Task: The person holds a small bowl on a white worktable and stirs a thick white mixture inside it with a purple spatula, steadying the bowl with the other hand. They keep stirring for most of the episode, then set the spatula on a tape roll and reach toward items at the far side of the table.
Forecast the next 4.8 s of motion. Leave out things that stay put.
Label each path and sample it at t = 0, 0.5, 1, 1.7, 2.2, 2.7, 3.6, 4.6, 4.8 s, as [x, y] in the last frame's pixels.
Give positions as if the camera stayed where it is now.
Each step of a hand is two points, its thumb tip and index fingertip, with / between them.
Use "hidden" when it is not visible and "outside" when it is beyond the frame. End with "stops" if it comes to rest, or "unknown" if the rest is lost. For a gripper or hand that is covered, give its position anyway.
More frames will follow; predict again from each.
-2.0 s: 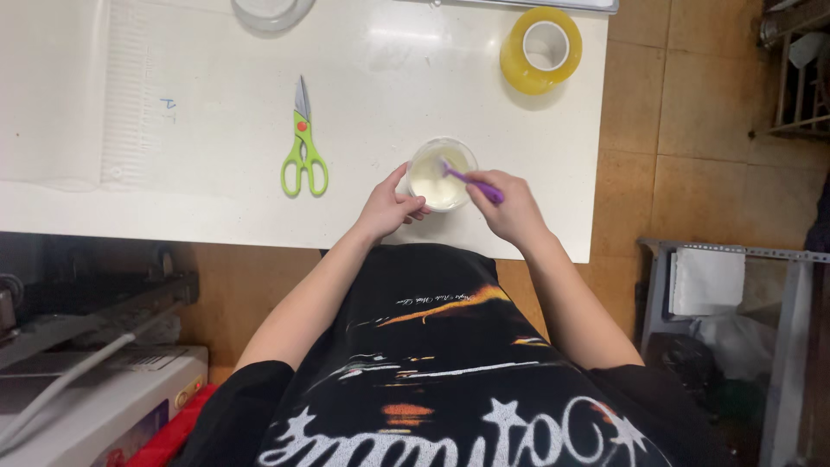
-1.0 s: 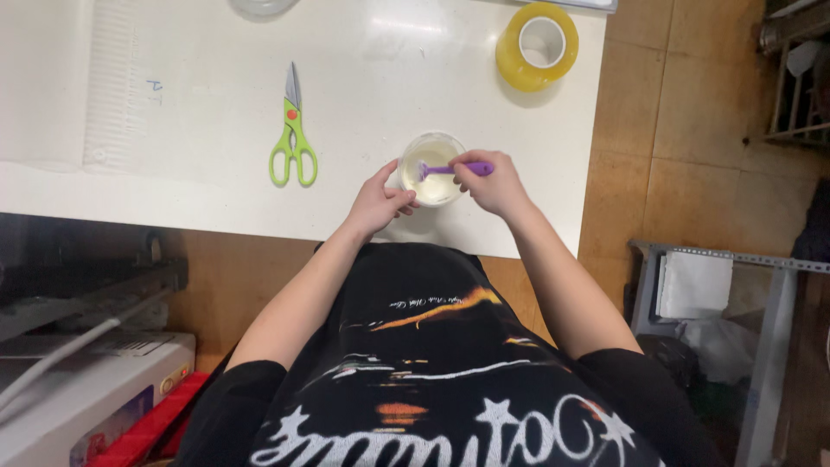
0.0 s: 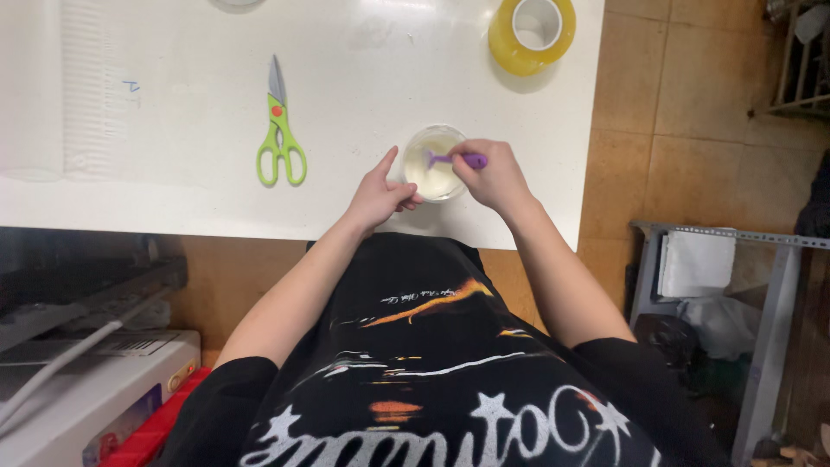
purple spatula: [454, 160] [449, 170] [441, 168] [457, 182] [465, 158] [466, 178] [459, 173] [478, 161] [490, 153]
left hand: [413, 186]/[392, 149] [410, 185]/[395, 150] [411, 187]/[399, 146] [413, 189]/[402, 146] [411, 185]/[401, 145] [413, 186]/[405, 145] [416, 186]/[406, 148] [416, 186]/[406, 143] [416, 186]/[407, 140]
right hand: [459, 158]/[454, 153] [454, 171]/[449, 168] [442, 167]/[436, 166] [457, 183]/[451, 180] [460, 162]/[457, 156] [461, 179]/[455, 174] [456, 173]/[450, 173] [479, 158]/[474, 158] [489, 147]/[487, 150]

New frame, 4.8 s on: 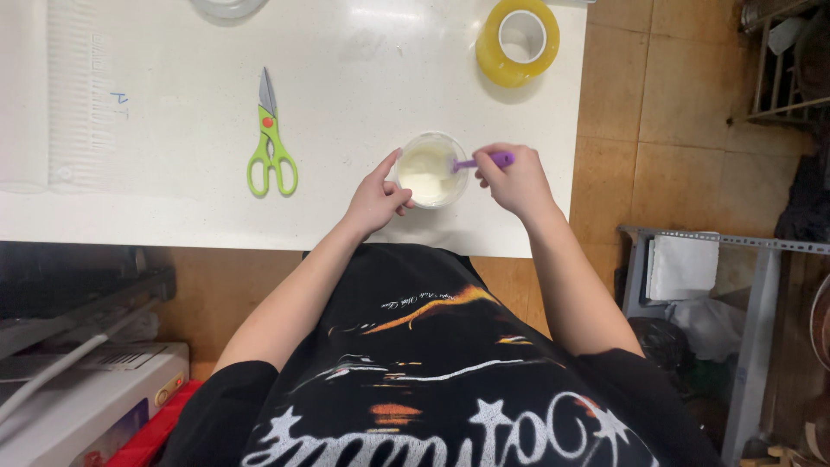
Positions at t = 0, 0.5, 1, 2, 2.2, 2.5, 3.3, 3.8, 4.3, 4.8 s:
purple spatula: [480, 162] [443, 136] [458, 165] [477, 144] [481, 165] [462, 154] [440, 169] [477, 165] [481, 147] [434, 143]
left hand: [407, 194]/[398, 149] [404, 191]/[399, 142] [404, 190]/[399, 150] [395, 157]/[398, 146] [395, 159]/[396, 149] [399, 173]/[398, 161] [391, 180]/[385, 160] [393, 178]/[399, 146] [407, 170]/[426, 142] [409, 151]/[431, 141]
right hand: [479, 156]/[476, 159] [443, 137]/[439, 134] [460, 174]/[454, 166] [482, 149]/[479, 143] [484, 163]/[482, 164] [465, 151]/[461, 153] [438, 167]/[437, 166] [478, 152]/[474, 162] [480, 140]/[482, 144] [431, 157]/[429, 151]

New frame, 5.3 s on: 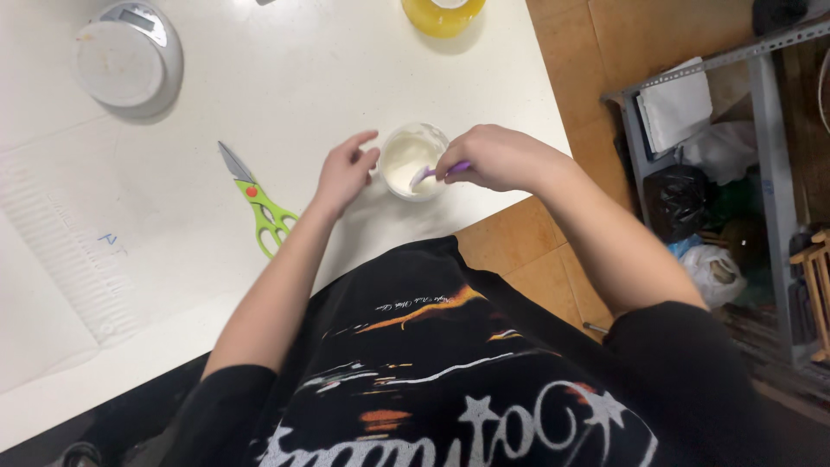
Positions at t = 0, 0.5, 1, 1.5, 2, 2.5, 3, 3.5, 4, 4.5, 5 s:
purple spatula: [440, 171] [448, 159] [424, 175] [441, 157] [458, 131] [413, 117] [425, 159] [435, 146] [441, 146] [410, 128] [463, 155]
left hand: [376, 153]/[377, 135] [384, 167]/[382, 140] [388, 168]/[381, 136] [389, 170]/[381, 141] [395, 178]/[384, 135] [388, 159]/[392, 121] [384, 157]/[389, 124] [389, 154]/[386, 125] [390, 163]/[386, 128] [382, 145]/[390, 127] [382, 160]/[377, 148]
right hand: [450, 179]/[440, 177] [443, 169]/[439, 162] [438, 184]/[427, 177] [435, 170]/[434, 162] [460, 125]/[459, 125] [412, 121]/[411, 119] [417, 169]/[436, 164] [430, 155]/[436, 149] [433, 159]/[436, 148] [411, 139]/[410, 133] [464, 153]/[464, 150]

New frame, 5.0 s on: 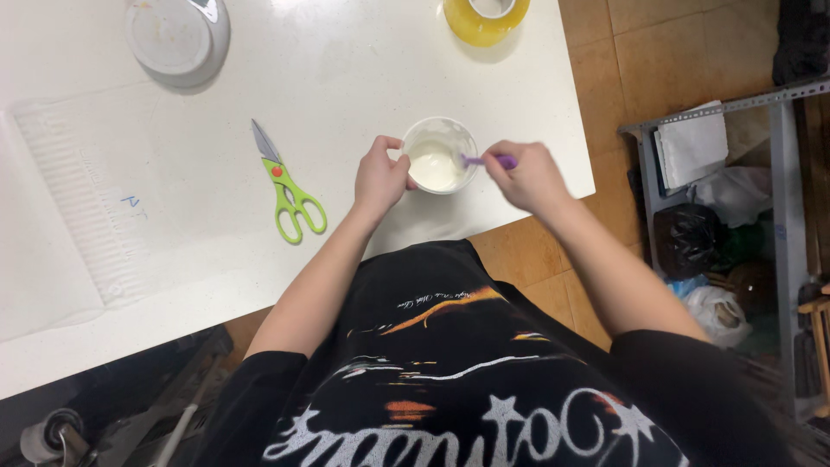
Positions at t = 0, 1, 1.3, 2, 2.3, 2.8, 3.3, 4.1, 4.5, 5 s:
purple spatula: [485, 161] [484, 121] [441, 148] [461, 178] [447, 179] [466, 159] [457, 145] [461, 157] [467, 140] [455, 160]
small clear plastic bowl of white mixture: [438, 156] [447, 160] [445, 161] [438, 159] [436, 157] [429, 151] [428, 147] stops
left hand: [404, 158]/[400, 147] [414, 176]/[416, 127] [412, 168]/[422, 119] [408, 165]/[406, 128] [405, 164]/[402, 132] [400, 165]/[392, 137] [403, 162]/[392, 136] stops
right hand: [486, 159]/[486, 156] [485, 109]/[485, 112] [441, 157]/[436, 153] [465, 193]/[462, 185] [452, 196]/[450, 187] [469, 167]/[464, 161] [464, 154]/[454, 147] [464, 163]/[459, 156] [463, 150]/[460, 143] [461, 167]/[459, 158]

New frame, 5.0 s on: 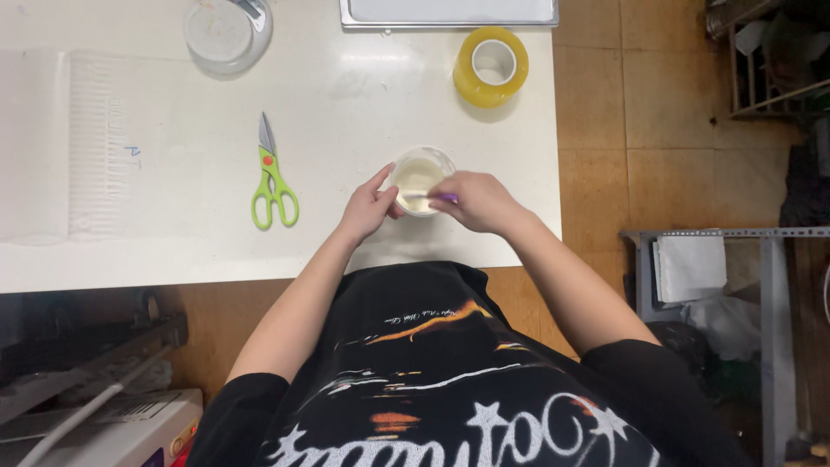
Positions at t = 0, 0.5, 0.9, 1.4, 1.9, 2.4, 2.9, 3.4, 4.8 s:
purple spatula: [433, 196] [440, 174] [430, 187] [440, 197] [449, 181] [433, 194] [460, 185] [457, 176] [472, 163]
left hand: [395, 189]/[392, 163] [395, 190]/[391, 166] [395, 191]/[388, 166] [401, 192]/[393, 165] [396, 197]/[385, 168] [403, 196]/[395, 170] [412, 207]/[399, 178] [409, 204]/[396, 171] [410, 205]/[399, 171]
right hand: [437, 203]/[438, 195] [439, 187]/[439, 180] [434, 193]/[431, 185] [447, 205]/[442, 197] [444, 182]/[446, 181] [433, 194]/[432, 190] [465, 181]/[459, 179] [457, 176]/[456, 174] [471, 153]/[469, 157]

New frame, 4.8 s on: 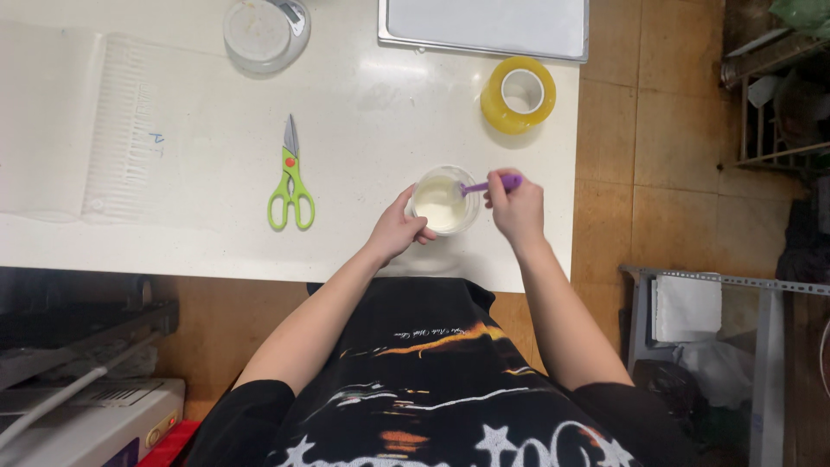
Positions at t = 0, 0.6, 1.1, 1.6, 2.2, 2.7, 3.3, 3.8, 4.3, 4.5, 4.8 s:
purple spatula: [489, 185] [431, 196] [442, 205] [457, 161] [450, 173] [427, 189] [425, 163] [454, 185] [457, 153] [437, 159] [447, 184]
left hand: [422, 220]/[414, 185] [407, 209]/[412, 176] [407, 211]/[401, 213] [415, 211]/[412, 186] [403, 200]/[397, 180] [397, 198]/[399, 172] [403, 208]/[397, 182] [394, 190]/[391, 172] [410, 207]/[404, 182] [408, 200]/[408, 174] [403, 194]/[400, 172]
right hand: [489, 176]/[486, 180] [438, 206]/[431, 204] [443, 211]/[439, 203] [454, 148]/[455, 154] [448, 177]/[445, 175] [425, 200]/[425, 199] [415, 166]/[420, 164] [455, 191]/[451, 187] [448, 143]/[452, 151] [430, 157]/[432, 159] [447, 189]/[446, 184]

